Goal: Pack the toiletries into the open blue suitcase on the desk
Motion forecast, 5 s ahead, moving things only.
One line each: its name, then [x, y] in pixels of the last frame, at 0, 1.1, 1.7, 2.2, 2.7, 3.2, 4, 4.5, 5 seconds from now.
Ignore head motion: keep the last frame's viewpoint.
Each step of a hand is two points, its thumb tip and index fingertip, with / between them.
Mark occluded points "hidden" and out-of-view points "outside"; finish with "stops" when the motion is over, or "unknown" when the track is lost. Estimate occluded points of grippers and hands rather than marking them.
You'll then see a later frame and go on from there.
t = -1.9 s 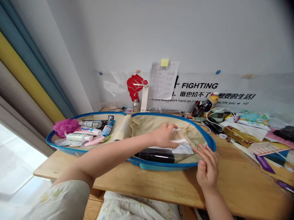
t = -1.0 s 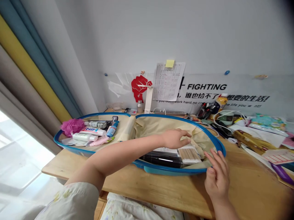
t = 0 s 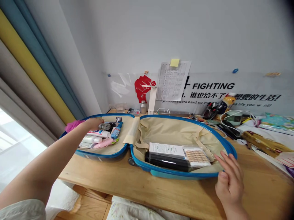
slim clear bottle with label: hidden [162, 138] [161, 139] [161, 139] [156, 138] stops
toothpaste tube: [99, 133] [99, 133] [99, 133] [99, 133] [99, 133] [103, 133] [111, 106] [173, 123] [182, 130]
left hand: [99, 130]/[103, 124] [157, 141]/[159, 136] [157, 142]/[157, 138] [158, 139]/[159, 135] [108, 125]/[115, 123] [100, 138]/[107, 133] [114, 110]/[111, 101] [168, 113]/[164, 111] [179, 124]/[177, 125]

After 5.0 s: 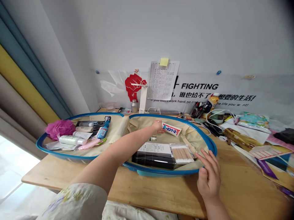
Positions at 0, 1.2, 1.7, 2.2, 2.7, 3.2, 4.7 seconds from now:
toothpaste tube: [170, 129] [167, 136] stops
white spray bottle: [72, 140] [72, 140] [76, 141] [107, 132] [144, 121] hidden [143, 132]
left hand: [168, 122]/[166, 124] [139, 118]/[138, 118] [63, 143]/[78, 137] unknown

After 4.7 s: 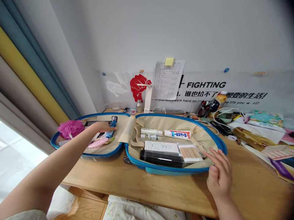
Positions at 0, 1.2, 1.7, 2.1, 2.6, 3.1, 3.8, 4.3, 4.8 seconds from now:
blue bottle: [110, 131] [175, 126] [180, 136] [180, 137] [178, 138] [178, 139] [179, 139] [179, 138] [175, 138]
left hand: [119, 131]/[108, 132] [172, 131]/[171, 125] [176, 141]/[176, 134] [178, 141]/[176, 136] [175, 142]/[175, 138] [173, 141]/[172, 137] [175, 142]/[173, 138] [175, 142]/[176, 136] [119, 114]/[120, 114]

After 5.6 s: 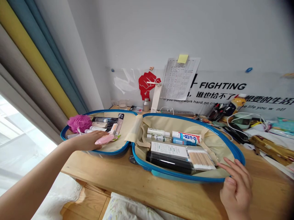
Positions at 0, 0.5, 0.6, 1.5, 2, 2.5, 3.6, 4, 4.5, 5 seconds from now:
pink sponge in clear wrapper: [105, 139] [105, 134] [105, 132] [171, 162] [163, 155] [164, 157] [162, 157] stops
green tool in clear packet: [116, 137] [116, 137] [116, 137] [116, 137] [116, 137] [116, 137] [116, 137] [112, 137] [121, 129] [167, 143]
left hand: [101, 145]/[108, 135] [101, 133]/[104, 133] [101, 130]/[105, 129] [171, 164]/[170, 159] [162, 158]/[171, 146] [164, 163]/[170, 151] [106, 139]/[112, 137] [105, 141]/[108, 140] [120, 128]/[117, 132] [163, 139]/[161, 141]

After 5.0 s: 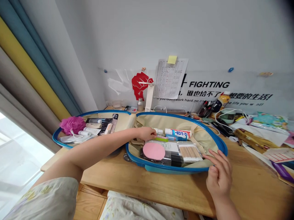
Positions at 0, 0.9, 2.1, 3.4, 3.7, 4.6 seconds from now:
green tool in clear packet: [159, 139] [155, 143] stops
small clear bottle with white cap: [95, 121] hidden [97, 121] [104, 109] [146, 122] [151, 137]
left hand: [156, 136]/[155, 138] [135, 116]/[134, 118] [94, 124]/[98, 119] [106, 113]/[105, 108] [140, 124]/[142, 119] [148, 135]/[150, 134]

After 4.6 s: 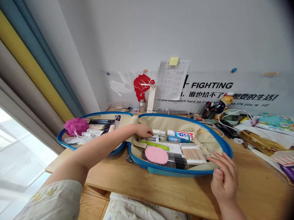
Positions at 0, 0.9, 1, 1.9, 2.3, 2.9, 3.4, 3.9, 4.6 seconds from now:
beige cosmetic tube: [96, 126] [96, 126] [96, 126] [101, 115] [152, 124] [154, 133] stops
small pale pink stick: [111, 128] [111, 128] [111, 128] [111, 128] [111, 128] [111, 128] [111, 128] [111, 128] [116, 123]
left hand: [151, 136]/[152, 136] [99, 126]/[99, 122] [99, 126]/[99, 123] [101, 118]/[100, 115] [147, 128]/[149, 122] [150, 136]/[152, 132] [152, 129]/[152, 130] [118, 123]/[111, 125] [116, 129]/[111, 129]

